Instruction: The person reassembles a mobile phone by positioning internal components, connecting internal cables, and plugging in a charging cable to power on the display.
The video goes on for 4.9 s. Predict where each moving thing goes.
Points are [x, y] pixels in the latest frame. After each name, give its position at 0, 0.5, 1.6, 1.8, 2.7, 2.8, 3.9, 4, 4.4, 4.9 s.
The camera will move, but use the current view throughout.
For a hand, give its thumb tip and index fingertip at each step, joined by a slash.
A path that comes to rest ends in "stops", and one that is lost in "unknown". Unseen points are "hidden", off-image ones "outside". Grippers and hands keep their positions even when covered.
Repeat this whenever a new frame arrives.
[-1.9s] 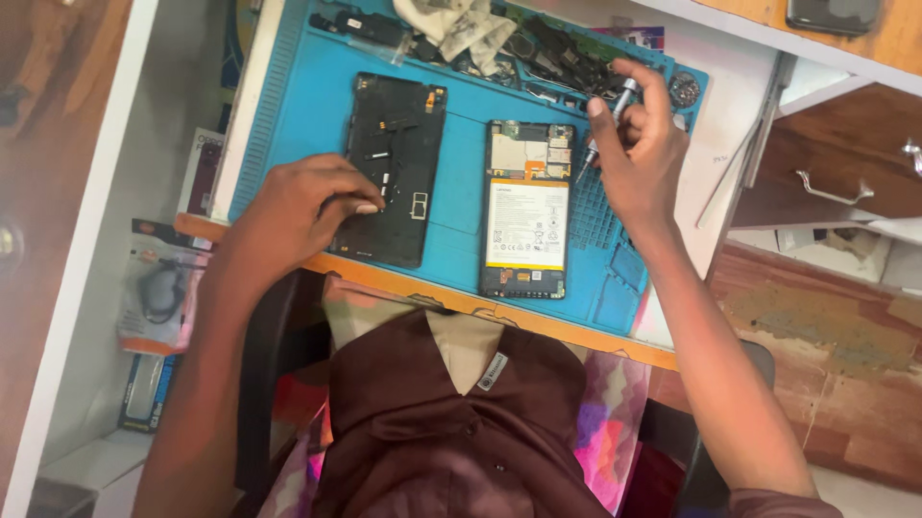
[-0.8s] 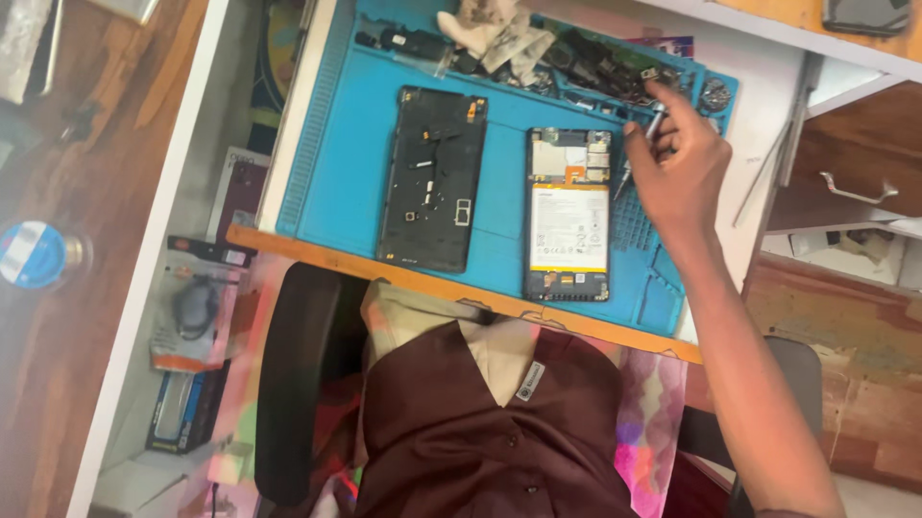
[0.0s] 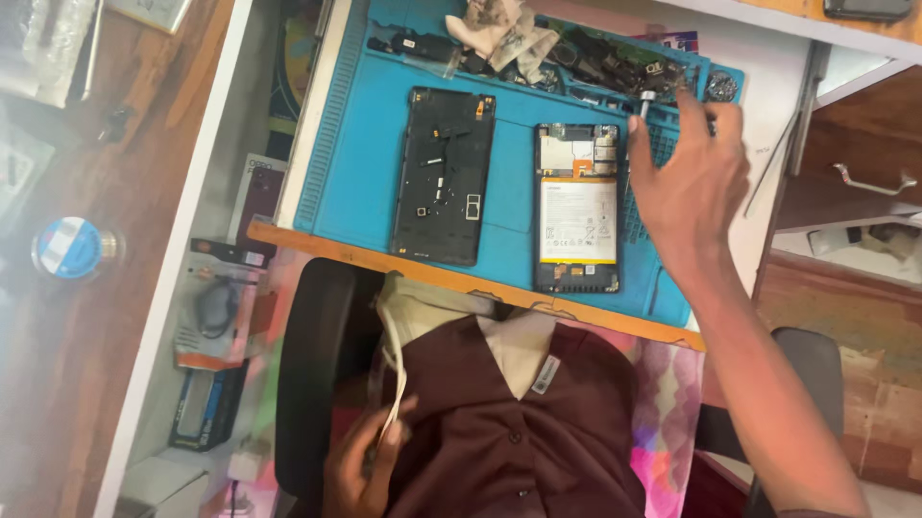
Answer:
silver precision screwdriver: [641, 121] [623, 137] stops
phone with exposed battery: [578, 209] [578, 209] [578, 209] [578, 209] [578, 209] [578, 209] [653, 207] [667, 206] [652, 220] [646, 219]
white charging cable: [399, 371] [461, 390] [554, 352] [520, 371] [391, 222] [433, 216] [543, 214] [560, 217] [583, 224] [579, 239]
left hand: [389, 427]/[400, 408] [452, 454]/[471, 434] [362, 468]/[365, 458] [380, 484]/[375, 428] [378, 242]/[433, 240] [429, 227]/[467, 217] [540, 224]/[576, 200] [548, 234]/[587, 195] [567, 238]/[610, 217] [569, 246]/[606, 245]
right hand: [639, 124]/[679, 91] [447, 363]/[421, 344] [823, 171]/[724, 132] [716, 190]/[654, 204] [529, 232]/[593, 175] [530, 230]/[620, 160] [637, 218]/[657, 193] [648, 222]/[669, 189] [640, 223]/[652, 203] [646, 206]/[660, 204]

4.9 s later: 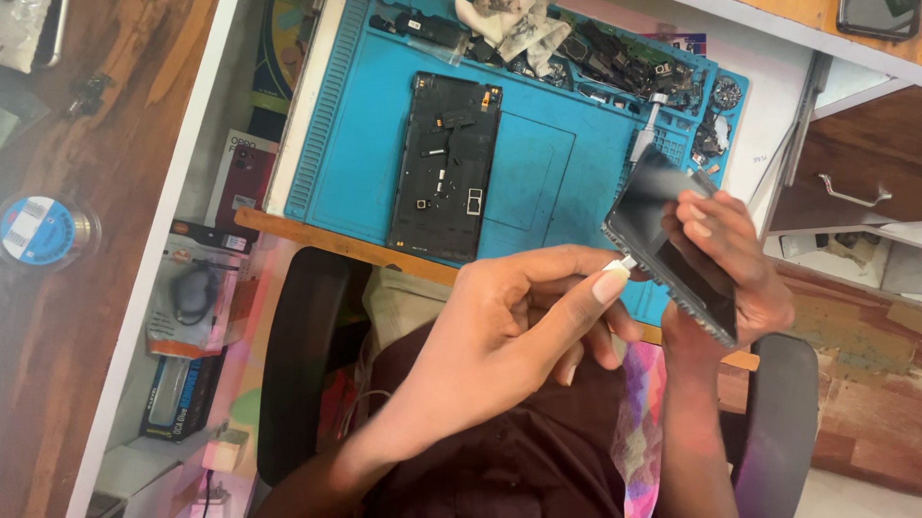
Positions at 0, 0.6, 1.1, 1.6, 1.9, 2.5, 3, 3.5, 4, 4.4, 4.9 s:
phone with exposed battery: [673, 245] [716, 250] [757, 247] [735, 251] [712, 275] [663, 177] [645, 187] [641, 186] [636, 188] [632, 190] [708, 260]
white charging cable: [617, 270] [591, 284] [578, 300] [560, 311] [488, 387] [475, 361] [471, 336] [535, 278] [504, 316] [499, 321] [388, 390]
left hand: [608, 281]/[642, 278] [583, 294]/[611, 307] [574, 306]/[598, 322] [555, 315]/[583, 330] [542, 315]/[575, 360] [570, 258]/[594, 227] [550, 263]/[539, 231] [538, 282]/[541, 283] [536, 283]/[541, 276] [537, 275]/[534, 279] [549, 294]/[551, 269]
right hand: [675, 231]/[692, 231] [718, 252]/[728, 252] [729, 285]/[728, 285] [722, 293]/[700, 294] [689, 315]/[671, 324] [696, 260]/[679, 256] [612, 257]/[616, 248] [606, 256]/[613, 232] [604, 258]/[610, 233] [603, 262]/[607, 234] [624, 268]/[623, 250]

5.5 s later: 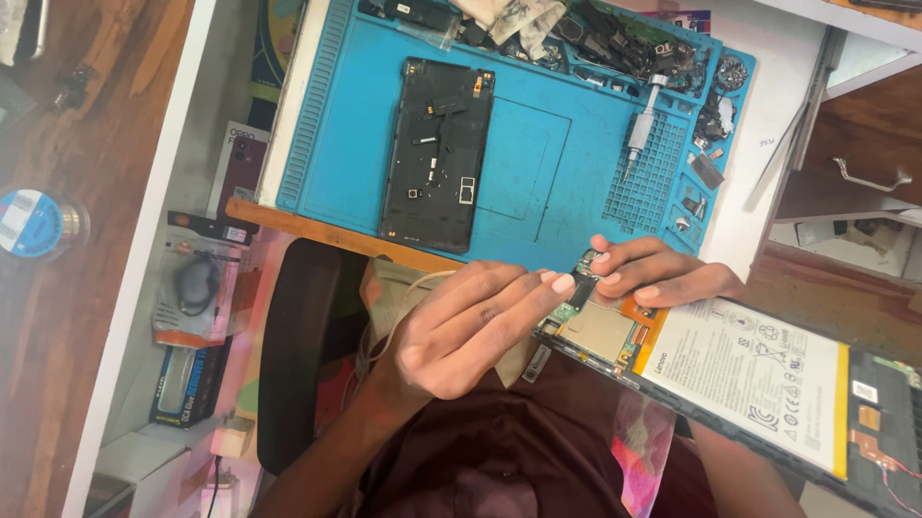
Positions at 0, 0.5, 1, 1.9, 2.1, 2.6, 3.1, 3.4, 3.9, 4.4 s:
phone with exposed battery: [728, 371] [721, 368] [716, 370] [674, 195] [655, 196] [649, 197] [638, 200] [635, 203] [638, 207] [630, 210]
white charging cable: [396, 317] [380, 328] [372, 338] [403, 357] [483, 340] [470, 350] [464, 357] [469, 376] [470, 382] [473, 387]
left hand: [532, 299]/[553, 270] [526, 310]/[535, 283] [516, 307]/[526, 284] [576, 277]/[573, 241] [564, 237]/[574, 233] [565, 244]/[570, 242] [558, 249]/[561, 243] [564, 255]/[572, 252] stops
right hand: [704, 329]/[652, 302] [682, 331]/[632, 299] [656, 327]/[627, 297] [619, 258]/[613, 226] [617, 259]/[606, 234] [604, 264]/[600, 235] [594, 264]/[592, 238] [604, 272]/[588, 251] stops

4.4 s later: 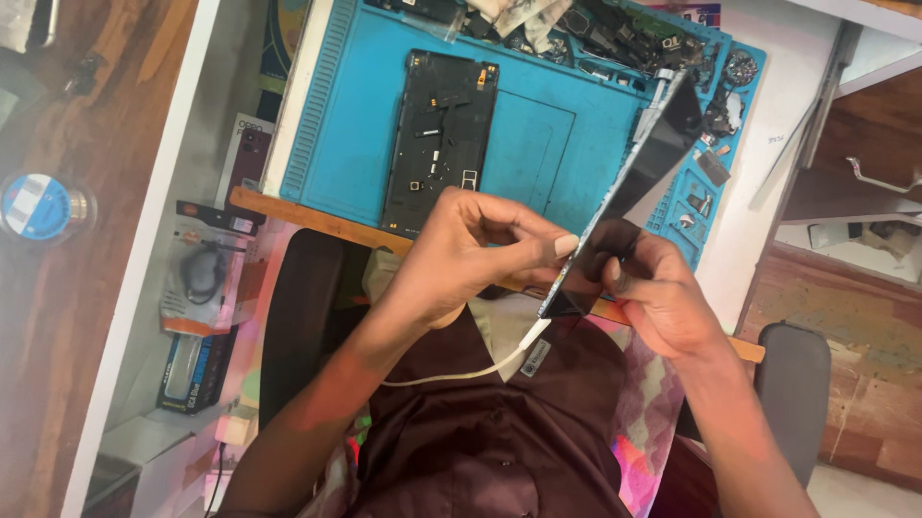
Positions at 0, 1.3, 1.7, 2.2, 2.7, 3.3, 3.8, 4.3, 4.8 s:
phone with exposed battery: [628, 199] [592, 114] [542, 107] [539, 107] [542, 111] [549, 105] [547, 110] [551, 112] [521, 107]
white charging cable: [471, 374] [504, 350] stops
left hand: [562, 243]/[568, 241] [565, 205]/[558, 147] [543, 196]/[523, 130] [535, 185]/[518, 143] [536, 185]/[519, 145] [543, 185]/[526, 144] [547, 192]/[528, 150] [545, 187]/[528, 148] [520, 177]/[504, 142]
right hand: [602, 265]/[591, 246] [687, 203]/[617, 195] [568, 253]/[545, 264] [564, 252]/[542, 259] [569, 252]/[548, 261] [568, 249]/[548, 249] [567, 248]/[551, 249] [565, 252]/[550, 251] [571, 260]/[551, 267]

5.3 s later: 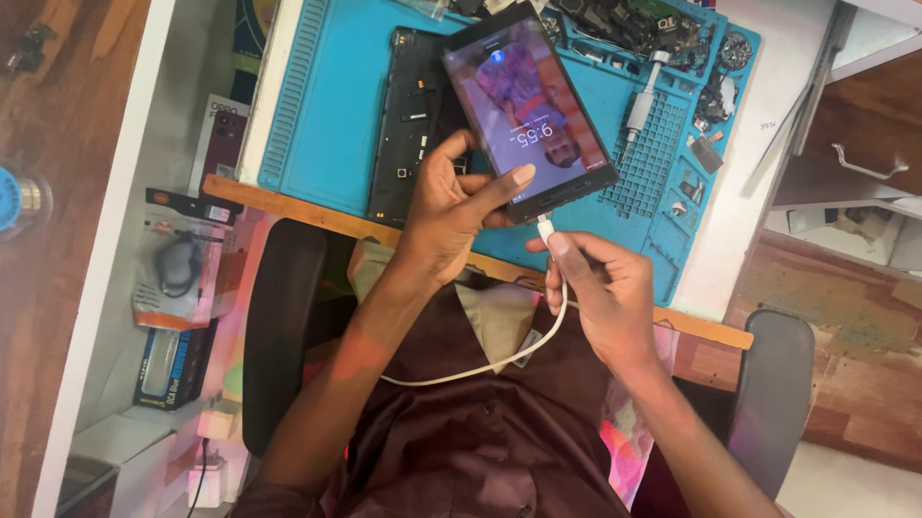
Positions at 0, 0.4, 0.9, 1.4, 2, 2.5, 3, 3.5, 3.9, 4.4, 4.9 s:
phone with exposed battery: [527, 112] [524, 110] [526, 106] [527, 105] [533, 108] [545, 107] [545, 111] [549, 113] [549, 111] [558, 113] [533, 129]
white charging cable: [501, 363] [499, 361] [500, 365] [501, 367] [498, 364] [499, 362] [496, 361] [500, 363] [499, 365] [499, 366] [522, 375]
left hand: [523, 173]/[505, 143] [525, 177]/[505, 145] [531, 183]/[509, 146] [532, 186]/[510, 143] [538, 190]/[517, 140] [541, 185]/[525, 143] [542, 194]/[526, 146] [542, 198]/[526, 139] [545, 197]/[532, 142] [550, 198]/[538, 143] [534, 213]/[546, 160]
right hand: [556, 243]/[533, 247] [556, 240]/[535, 245] [556, 244]/[536, 246] [557, 242]/[536, 245] [558, 243]/[535, 247] [562, 247]/[539, 247] [549, 256]/[535, 247] [557, 252]/[539, 246] [555, 250]/[539, 244] [558, 251]/[540, 242] [560, 285]/[574, 248]

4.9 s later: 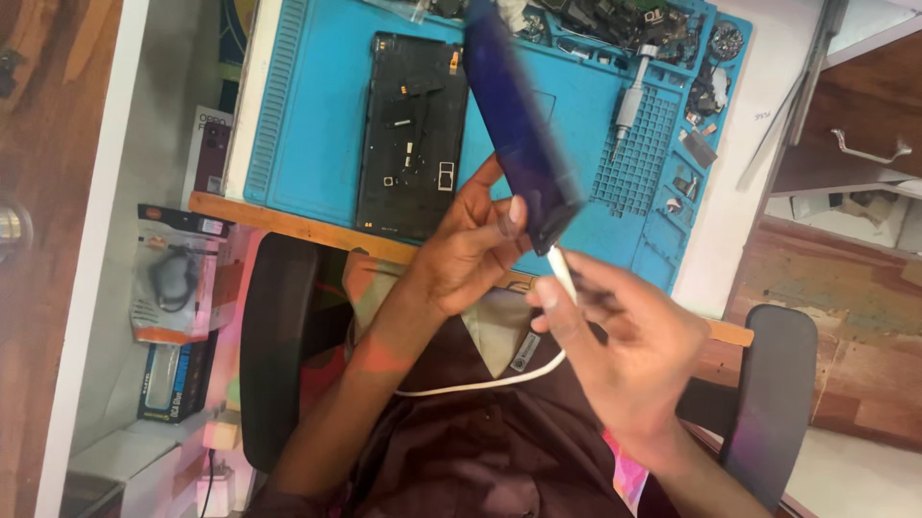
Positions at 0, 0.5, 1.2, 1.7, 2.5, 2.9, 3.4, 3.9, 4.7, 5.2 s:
phone with exposed battery: [519, 127] [445, 141] [504, 150] [630, 149] [780, 321] [812, 350] [805, 324] [814, 364] [801, 322] [790, 316]
white charging cable: [511, 380] [504, 377] [527, 379] [484, 344] [419, 292] stops
left hand: [522, 212]/[534, 157] [489, 236]/[509, 190] [560, 233]/[545, 186] [538, 208]/[561, 221] [672, 337]/[683, 288] [687, 332]/[713, 309] [689, 326]/[713, 309] [697, 348]/[732, 326] [699, 358]/[724, 317] [700, 348]/[726, 324]
right hand: [549, 285]/[563, 247] [550, 293]/[570, 272] [620, 304]/[650, 304] [631, 241]/[645, 217] [837, 277]/[844, 281] [917, 310]/[912, 307] [908, 307]/[904, 304] [899, 318]/[896, 315] [902, 301]/[899, 296] [893, 304]/[894, 299]

